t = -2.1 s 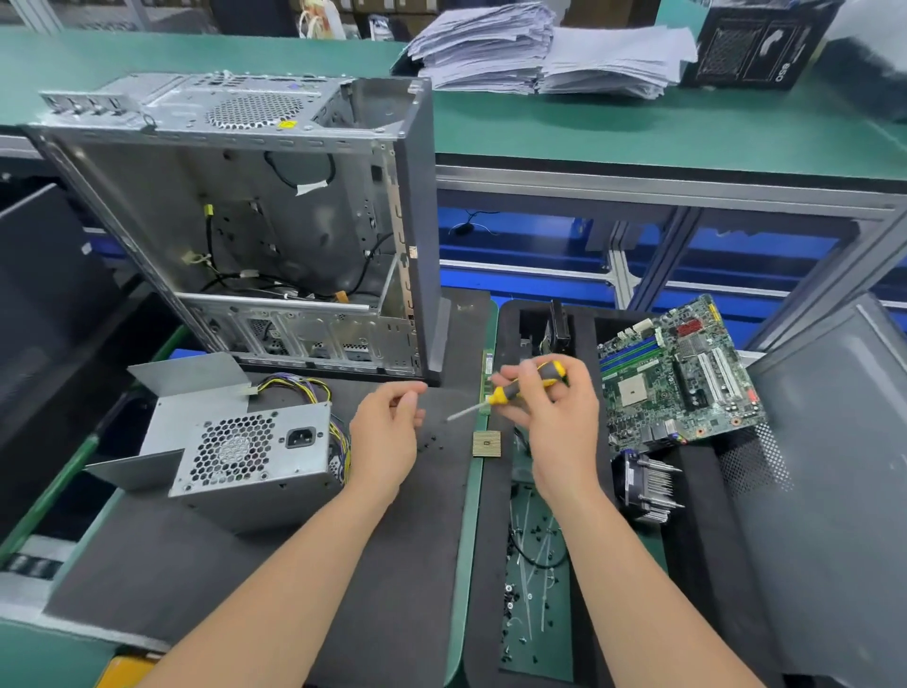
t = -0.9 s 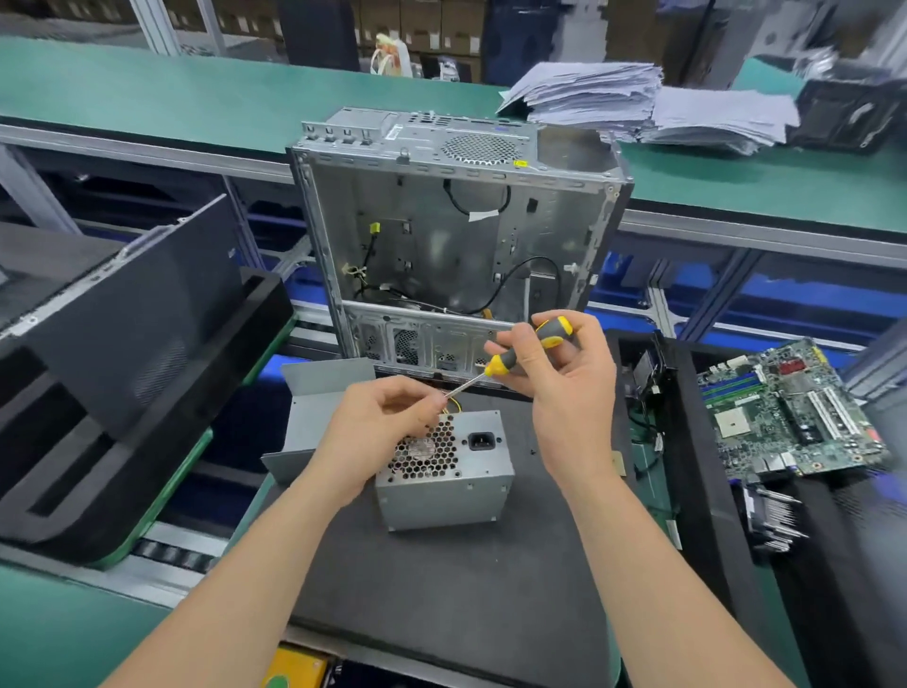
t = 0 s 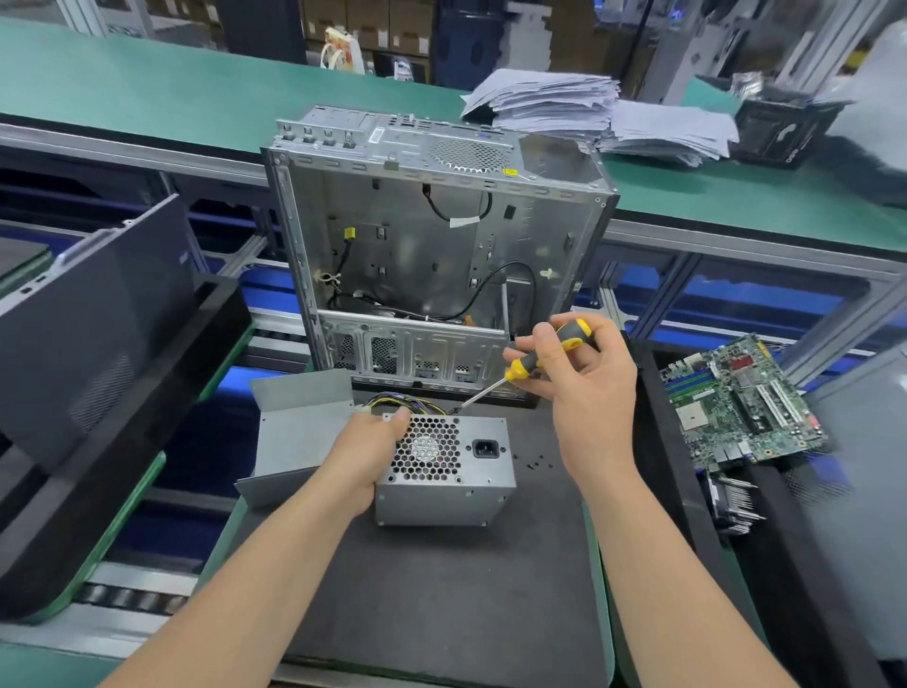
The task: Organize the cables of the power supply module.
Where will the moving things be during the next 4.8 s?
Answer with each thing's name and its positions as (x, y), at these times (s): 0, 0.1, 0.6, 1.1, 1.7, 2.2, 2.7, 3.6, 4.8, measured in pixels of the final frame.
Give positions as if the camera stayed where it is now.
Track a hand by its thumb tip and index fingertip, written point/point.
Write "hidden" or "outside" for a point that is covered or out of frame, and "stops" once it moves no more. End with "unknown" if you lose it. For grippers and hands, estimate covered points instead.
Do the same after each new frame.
yellow and gray screwdriver: (527, 365) (533, 360) (488, 370) (425, 395) (406, 408) (407, 398) (398, 386) (392, 410) (402, 407)
power supply module with cables: (445, 468) (451, 457) (451, 450) (435, 455) (436, 461) stops
small black screw: (458, 409) (460, 406) (430, 432) (402, 461) stops
left hand: (404, 403)/(392, 424) (405, 396)/(401, 427) (398, 428)/(390, 452) (399, 460)/(387, 450) (402, 465)/(392, 450) stops
right hand: (543, 329)/(553, 326) (553, 323)/(562, 320) (494, 334)/(507, 328) (413, 363)/(427, 345) (378, 397)/(387, 368) (374, 390)/(378, 352) (360, 395)/(390, 373) (378, 428)/(344, 406) (395, 421)/(363, 406)

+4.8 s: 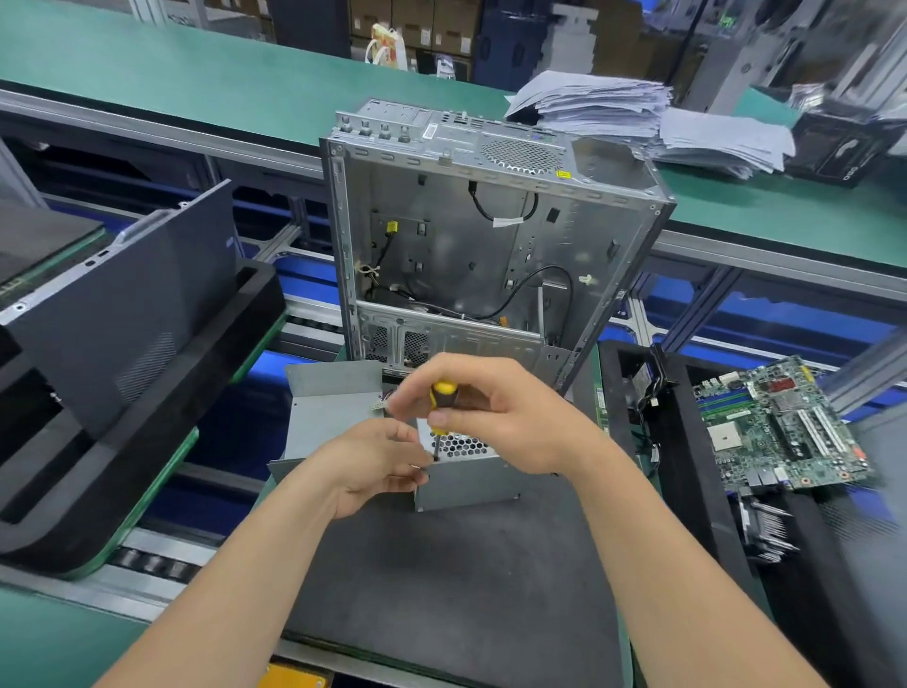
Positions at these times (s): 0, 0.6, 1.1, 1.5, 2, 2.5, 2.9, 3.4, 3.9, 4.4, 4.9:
yellow and gray screwdriver: (442, 403) (455, 403) (448, 388) (435, 389) (439, 381) (568, 356) (658, 418) (699, 459) (717, 432) (711, 415) (673, 396)
power supply module with cables: (468, 462) (468, 463) (466, 461) (465, 463) (463, 460) (478, 453) (495, 452) stops
small black screw: hidden hidden hidden hidden hidden hidden hidden hidden hidden (607, 418) (575, 399)
left hand: (434, 459)/(424, 450) (431, 462)/(418, 452) (432, 462)/(421, 452) (433, 461)/(421, 452) (433, 461)/(423, 451) (441, 433)/(417, 413) (597, 514)/(614, 512) (555, 480)/(561, 478) (587, 467)/(594, 469) (598, 423)/(609, 419) (569, 401)/(582, 398)
right hand: (434, 416)/(405, 399) (442, 413)/(423, 412) (436, 393)/(413, 369) (433, 405)/(420, 384) (427, 395)/(416, 369) (550, 347)/(561, 342) (646, 401)/(661, 407) (685, 449)/(696, 452) (724, 417)/(734, 421) (728, 398)/(731, 402) (691, 379)/(699, 384)

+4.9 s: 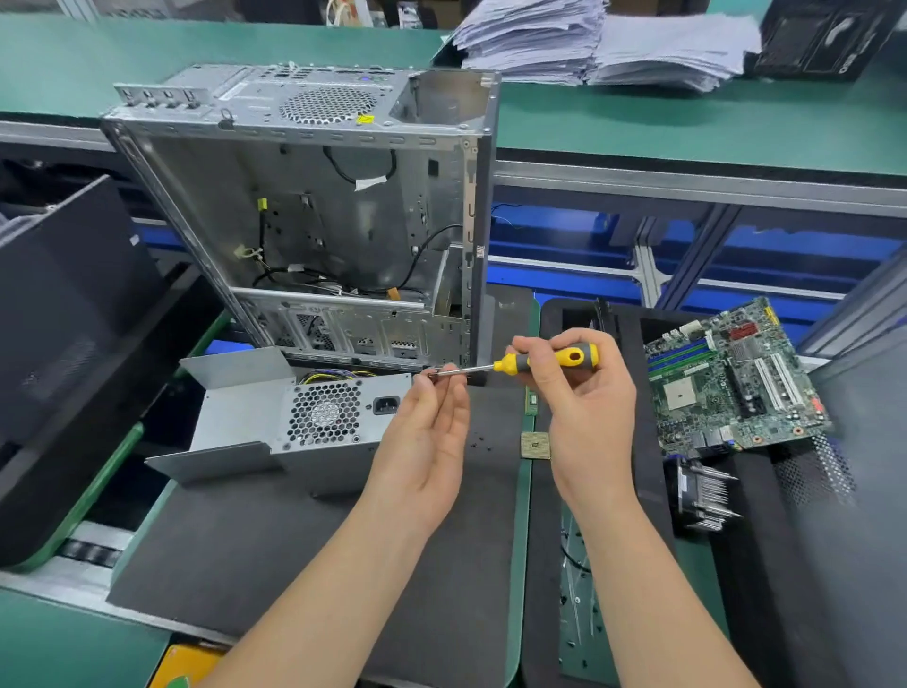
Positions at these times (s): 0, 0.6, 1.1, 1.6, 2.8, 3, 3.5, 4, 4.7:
yellow and gray screwdriver: (519, 363) (457, 338) (407, 339) (349, 361) (338, 361) (322, 350) (337, 355) (335, 360) (348, 377)
power supply module with cables: (337, 430) (337, 430) (337, 430) (341, 443) (341, 443) (338, 444) (338, 445) (338, 448) (356, 439)
small black screw: (432, 373) (390, 359) (366, 387) (339, 432) (338, 431) hidden hidden hidden (316, 437)
left hand: (424, 376)/(443, 371) (379, 363)/(387, 363) (360, 389)/(363, 400) (362, 431)/(358, 425) (357, 438)/(350, 434) (354, 438)/(345, 434) (354, 438)/(352, 436) (356, 438)/(354, 435) (367, 432)/(394, 393)
right hand: (536, 342)/(550, 347) (473, 312)/(492, 314) (406, 315)/(426, 303) (334, 344)/(348, 311) (304, 336)/(355, 337) (304, 361)/(298, 354) (300, 354)/(319, 342) (299, 361)/(324, 357) (342, 371)/(324, 363)

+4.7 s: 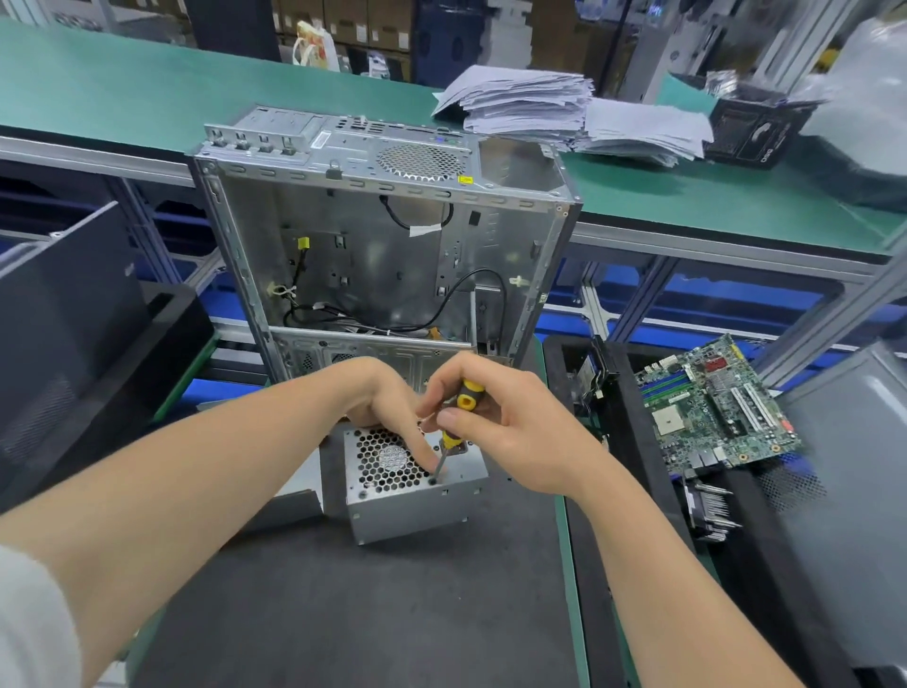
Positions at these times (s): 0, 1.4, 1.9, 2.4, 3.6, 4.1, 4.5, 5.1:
yellow and gray screwdriver: (459, 418) (431, 388) (450, 391) (456, 406) (438, 409) (443, 398) (537, 375) (552, 403)
power supply module with cables: (414, 479) (414, 484) (409, 487) (408, 482) (409, 485) (411, 490) (415, 482) (430, 512)
left hand: (444, 472)/(437, 431) (425, 485)/(451, 439) (432, 488)/(455, 444) (431, 484)/(451, 445) (429, 482)/(449, 448) (431, 479)/(453, 427) (435, 504)/(454, 464) (429, 571)/(466, 522)
right hand: (449, 413)/(437, 406) (445, 414)/(399, 370) (425, 393)/(447, 400) (415, 387)/(430, 371) (422, 419)/(394, 386) (434, 411)/(412, 375) (540, 389)/(534, 360) (558, 405)/(574, 403)

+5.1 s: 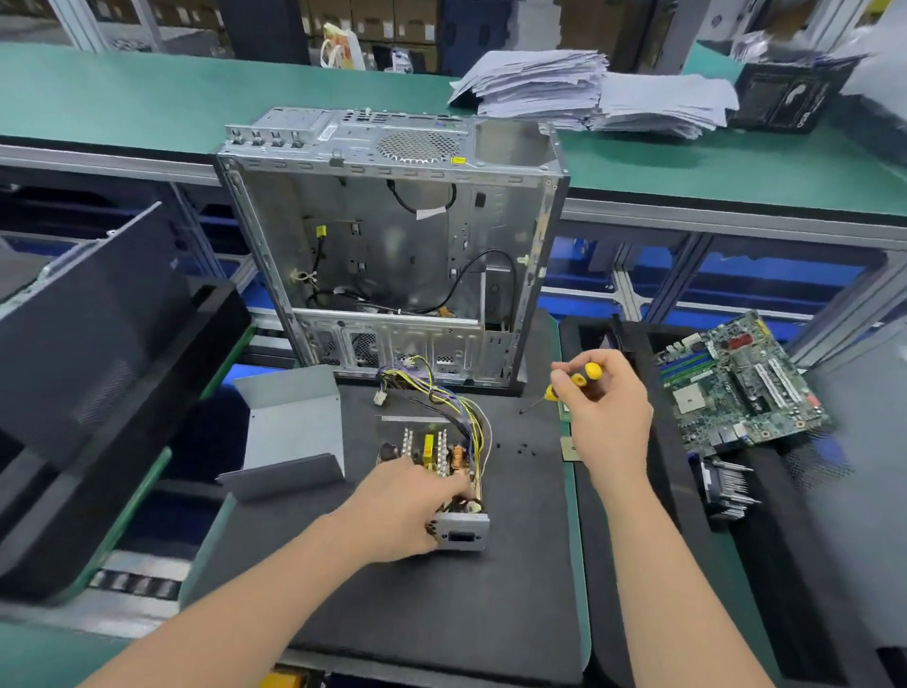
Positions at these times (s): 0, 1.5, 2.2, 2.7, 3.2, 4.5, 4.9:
yellow and gray screwdriver: (570, 383) (508, 410) stops
power supply module with cables: (437, 475) (443, 489) (414, 486) (416, 503) (417, 505) (420, 518) (419, 519)
left hand: (436, 529)/(471, 486) (420, 418)/(439, 412) (450, 422)/(470, 415) (448, 441)/(464, 442) (449, 449)/(472, 445) (423, 418)/(421, 410) (414, 440)/(378, 424)
right hand: (556, 374)/(570, 372) (460, 429)/(482, 439) (486, 429)/(487, 433) (479, 423)/(494, 432) (466, 425)/(472, 427) (468, 381)/(457, 385) (464, 454)/(463, 464)

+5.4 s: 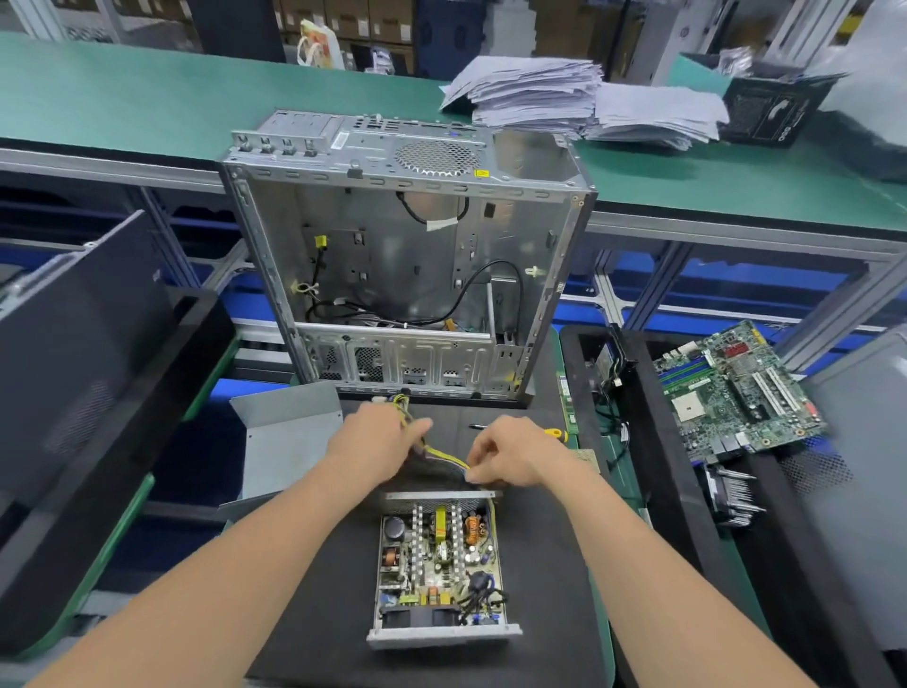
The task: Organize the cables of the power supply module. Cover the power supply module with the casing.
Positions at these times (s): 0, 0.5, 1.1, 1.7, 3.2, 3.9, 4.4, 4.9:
power supply module with cables: (441, 565) (430, 567) (435, 566) (437, 532) (446, 550) stops
gray metal power supply cover: (283, 445) (283, 445) (283, 445) (292, 444) (459, 404) (451, 409) (457, 442) (463, 456)
left hand: (431, 418)/(396, 448) (338, 487)/(328, 480) (394, 511)/(400, 483) (327, 489)/(307, 478) (373, 289)/(362, 332) (453, 336)/(426, 381) (430, 357)/(434, 381) (398, 413)/(402, 436)
right hand: (465, 475)/(470, 469) (411, 452)/(431, 447) (447, 513)/(436, 477) (439, 463)/(440, 418) (492, 374)/(480, 366) (510, 367)/(487, 405) (509, 417)/(485, 415) (519, 443)/(484, 437)

